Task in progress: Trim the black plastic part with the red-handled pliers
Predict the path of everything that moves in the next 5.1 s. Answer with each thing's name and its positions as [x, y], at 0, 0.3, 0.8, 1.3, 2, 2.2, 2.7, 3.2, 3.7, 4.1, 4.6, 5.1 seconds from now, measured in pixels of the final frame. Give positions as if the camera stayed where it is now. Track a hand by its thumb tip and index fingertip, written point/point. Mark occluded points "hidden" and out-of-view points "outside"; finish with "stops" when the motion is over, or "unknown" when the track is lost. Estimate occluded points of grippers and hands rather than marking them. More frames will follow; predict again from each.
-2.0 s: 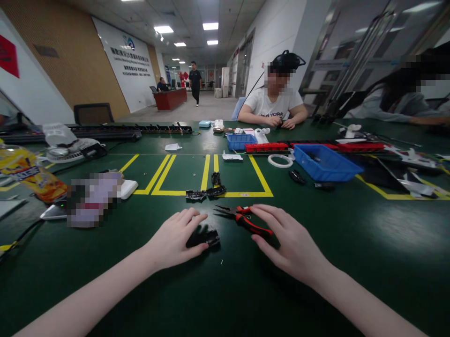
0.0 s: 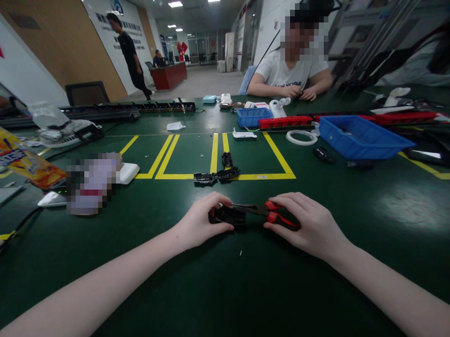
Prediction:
red-handled pliers: [270, 213] [271, 216] [269, 218] [267, 220] [266, 220] [267, 220] [266, 223] [265, 223] [265, 224] [268, 224] [270, 219] [270, 219]
black plastic part: [228, 216] [229, 222] [227, 220] [226, 219] [227, 220] [226, 221] [231, 223] [235, 226] [232, 223] [228, 223] [233, 227] [228, 228]
left hand: [232, 227]/[233, 208] [237, 232]/[239, 219] [235, 232]/[235, 206] [235, 232]/[241, 201] [235, 233]/[241, 207] [235, 234]/[241, 208] [238, 235]/[243, 211] [238, 235]/[236, 220] [237, 234]/[240, 214] [237, 236]/[239, 217] [236, 239]/[239, 194] [243, 253]/[236, 206]
right hand: [268, 222]/[268, 202] [269, 225]/[268, 202] [268, 228]/[267, 204] [266, 230]/[266, 206] [266, 229]/[266, 205] [265, 230]/[266, 208] [263, 233]/[264, 212] [263, 235]/[262, 215] [264, 235]/[264, 215] [264, 234]/[266, 216] [266, 228]/[269, 212] [272, 227]/[270, 211]

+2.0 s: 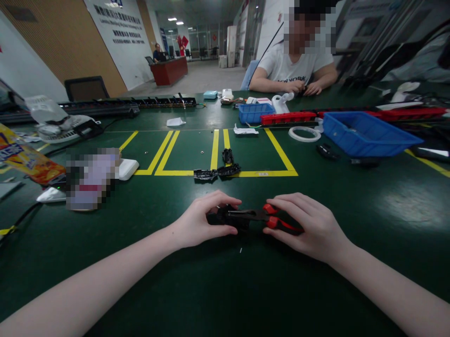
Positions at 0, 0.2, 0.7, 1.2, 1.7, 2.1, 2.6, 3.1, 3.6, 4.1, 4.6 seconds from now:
black plastic part: [227, 217] [227, 218] [231, 220] [235, 223] [233, 221] [228, 220] [234, 224] [228, 225] stops
left hand: [236, 231]/[242, 204] [236, 231]/[242, 205] [238, 232]/[244, 208] [239, 233]/[237, 218] [237, 232]/[241, 211] [238, 233]/[240, 214] [237, 236]/[240, 191] [244, 251]/[237, 203] [243, 247]/[239, 202] [243, 249]/[240, 204] [243, 251]/[240, 208]
right hand: [268, 227]/[268, 202] [267, 228]/[267, 206] [265, 231]/[265, 209] [264, 232]/[264, 212] [265, 233]/[265, 212] [265, 232]/[267, 213] [268, 226]/[271, 210] [273, 225]/[272, 209] [277, 227]/[271, 210] [277, 227]/[272, 213] [277, 228]/[272, 215]

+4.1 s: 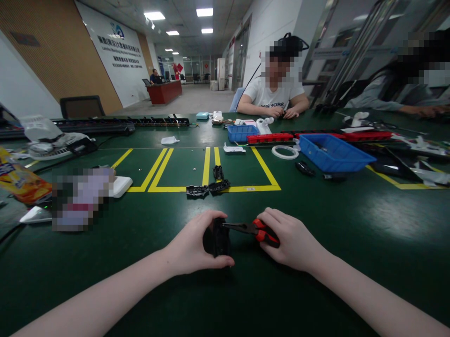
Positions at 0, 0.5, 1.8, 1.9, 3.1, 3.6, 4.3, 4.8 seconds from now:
black plastic part: [217, 239] [217, 240] [217, 246] [218, 248] [221, 247] [222, 246] [224, 246] [223, 242]
left hand: [231, 261]/[228, 218] [231, 263]/[228, 221] [226, 267]/[233, 229] [225, 268]/[233, 231] [230, 266]/[238, 228] [231, 268]/[238, 220] [232, 270]/[239, 220] [230, 268]/[242, 230]

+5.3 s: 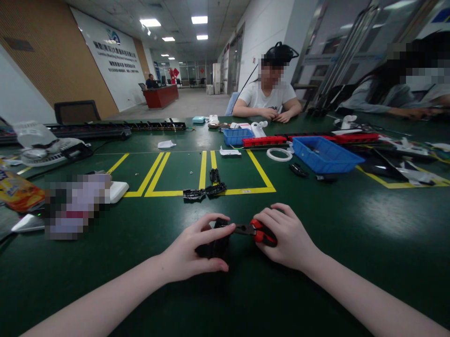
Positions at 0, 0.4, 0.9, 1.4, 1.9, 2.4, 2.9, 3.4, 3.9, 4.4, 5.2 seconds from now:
left hand: [227, 267]/[237, 225] [227, 269]/[237, 224] [228, 271]/[234, 219] [227, 270]/[233, 221] [225, 271]/[234, 225] [225, 259]/[232, 223] [226, 261]/[232, 225] [227, 267]/[233, 230] [226, 264]/[232, 224] [226, 261]/[231, 219] [226, 256]/[229, 219]

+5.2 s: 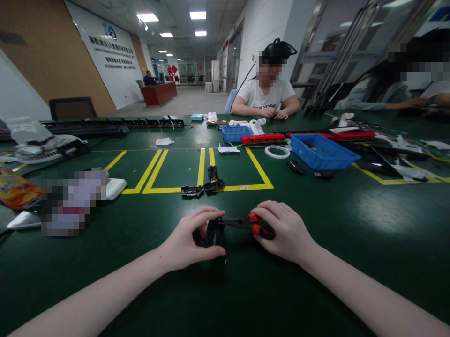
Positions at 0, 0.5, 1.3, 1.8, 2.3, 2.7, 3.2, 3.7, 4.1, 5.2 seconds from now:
left hand: [223, 250]/[227, 214] [225, 254]/[224, 223] [224, 252]/[223, 219] [223, 255]/[226, 218] [220, 252]/[226, 226] [222, 252]/[228, 226] [222, 254]/[230, 220] [222, 254]/[229, 223] [222, 254]/[229, 219] [222, 254]/[229, 217]

